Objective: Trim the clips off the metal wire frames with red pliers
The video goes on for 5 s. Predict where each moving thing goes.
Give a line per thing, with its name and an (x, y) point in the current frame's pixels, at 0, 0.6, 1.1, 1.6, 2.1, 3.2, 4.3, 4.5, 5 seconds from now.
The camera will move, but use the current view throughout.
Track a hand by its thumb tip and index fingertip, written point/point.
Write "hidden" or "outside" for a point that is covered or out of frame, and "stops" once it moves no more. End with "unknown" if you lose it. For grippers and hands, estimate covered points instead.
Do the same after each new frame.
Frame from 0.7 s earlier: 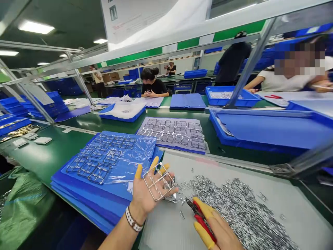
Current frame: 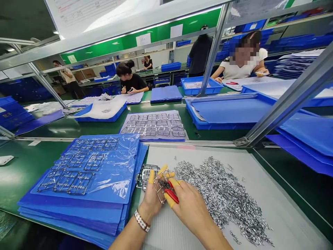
red-handled pliers: (171, 192) (172, 192) (171, 193) (179, 189) (179, 188) (177, 193) (180, 195) (184, 182) (168, 207)
metal wire frame: (163, 185) (163, 186) (163, 187) (165, 190) (165, 189) (162, 187) (160, 184) (173, 194) (167, 181)
left hand: (153, 169)/(166, 166) (154, 170)/(166, 166) (155, 170)/(168, 168) (156, 171)/(171, 171) (156, 171)/(171, 171) (151, 169)/(167, 168) (150, 174)/(163, 167) (177, 204)/(175, 175) (151, 170)/(161, 164)
right hand: (172, 193)/(170, 185) (172, 193)/(171, 184) (176, 194)/(173, 187) (181, 189)/(178, 180) (182, 190)/(179, 182) (183, 194)/(181, 191) (178, 197)/(177, 191) (178, 181)/(178, 181) (175, 208)/(164, 199)

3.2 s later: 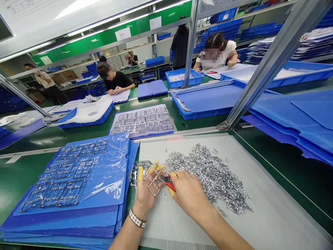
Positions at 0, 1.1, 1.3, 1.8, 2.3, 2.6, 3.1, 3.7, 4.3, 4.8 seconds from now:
red-handled pliers: (170, 183) (172, 186) (174, 173) (161, 199) (167, 185) (165, 185) (165, 184) (172, 179) (173, 181) (171, 185)
metal wire frame: (155, 181) (152, 179) (163, 186) (158, 174) (156, 183) (156, 182) (156, 182) (158, 184) (157, 184) (156, 182)
left hand: (142, 166)/(157, 162) (141, 170)/(154, 162) (167, 195)/(164, 167) (142, 167)/(152, 159) (145, 166)/(158, 160) (145, 166)/(159, 162) (145, 167)/(157, 162) (146, 167)/(161, 164) (144, 166)/(159, 164) (143, 167)/(158, 164)
right hand: (175, 184)/(173, 181) (170, 188)/(168, 182) (168, 172)/(168, 173) (168, 198)/(157, 192) (167, 186)/(164, 178) (166, 186)/(163, 177) (166, 185)/(164, 178) (174, 180)/(173, 175) (176, 182)/(174, 176) (174, 186)/(174, 183)

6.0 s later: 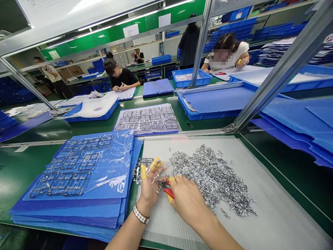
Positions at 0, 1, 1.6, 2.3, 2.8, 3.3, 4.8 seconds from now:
red-handled pliers: (168, 188) hidden hidden (173, 186) (167, 184) (172, 182) (173, 181)
metal wire frame: (159, 178) (144, 170) stops
metal wire frame: (105, 142) (105, 142) (96, 140) (160, 175) stops
left hand: (143, 164)/(157, 160) (125, 156)/(125, 144) (113, 138)/(108, 127) (150, 161)/(161, 158) (149, 163)/(161, 159) (151, 163)/(163, 160) (148, 163)/(162, 161)

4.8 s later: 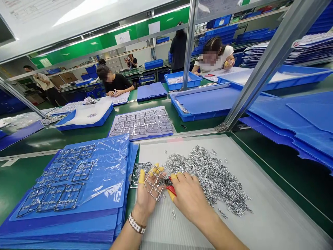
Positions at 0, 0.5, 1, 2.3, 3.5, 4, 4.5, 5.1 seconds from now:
red-handled pliers: (170, 185) (168, 193) (164, 194) (162, 198) (164, 188) (170, 182) (174, 187) (171, 187)
right hand: (175, 186)/(174, 184) (173, 193)/(170, 187) (170, 195)/(166, 189) (164, 198)/(157, 185) (173, 189)/(167, 184) (172, 181)/(172, 179) (175, 188)/(175, 184) (172, 188)/(173, 184)

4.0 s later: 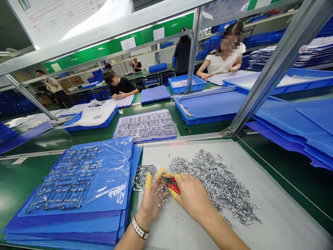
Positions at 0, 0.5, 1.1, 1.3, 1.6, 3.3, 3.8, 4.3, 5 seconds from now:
red-handled pliers: (173, 185) (177, 191) (174, 190) (172, 190) (173, 191) hidden (187, 196) (181, 193) (169, 193)
metal wire frame: (161, 190) (159, 187) (159, 187) (159, 188) (158, 186) (146, 180) stops
metal wire frame: (87, 172) (87, 172) (87, 172) (87, 172) (87, 172) (87, 172) (92, 169) (128, 171) (160, 187)
left hand: (149, 172)/(164, 170) (146, 171)/(160, 167) (148, 173)/(159, 168) (146, 173)/(158, 167) (142, 171)/(156, 166) (114, 180)/(117, 163) (94, 170)/(93, 157) (113, 159)/(128, 151) (150, 172)/(162, 166)
right hand: (175, 185)/(175, 183) (178, 192)/(179, 188) stops

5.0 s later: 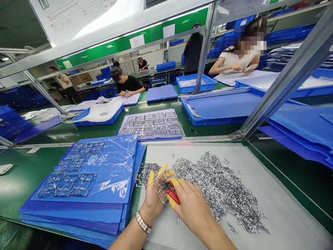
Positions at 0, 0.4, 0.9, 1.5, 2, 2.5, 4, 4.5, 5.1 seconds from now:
red-handled pliers: (172, 192) (170, 193) (178, 189) (176, 186) (177, 187) (178, 190) (170, 197) (183, 183) (181, 180)
left hand: (153, 169)/(166, 165) (152, 170)/(165, 165) (152, 170)/(166, 167) (152, 171)/(166, 167) (153, 172)/(166, 169) (149, 169)/(164, 167) (147, 169)/(160, 166) (167, 192)/(165, 170) (175, 201)/(153, 167)
right hand: (176, 193)/(170, 182) (176, 195)/(169, 181) (181, 191)/(177, 179) (179, 187)/(177, 180) (181, 188)/(179, 184) (183, 192)/(180, 188) (175, 199)/(171, 191) (177, 186)/(174, 184) (175, 181)/(173, 173)

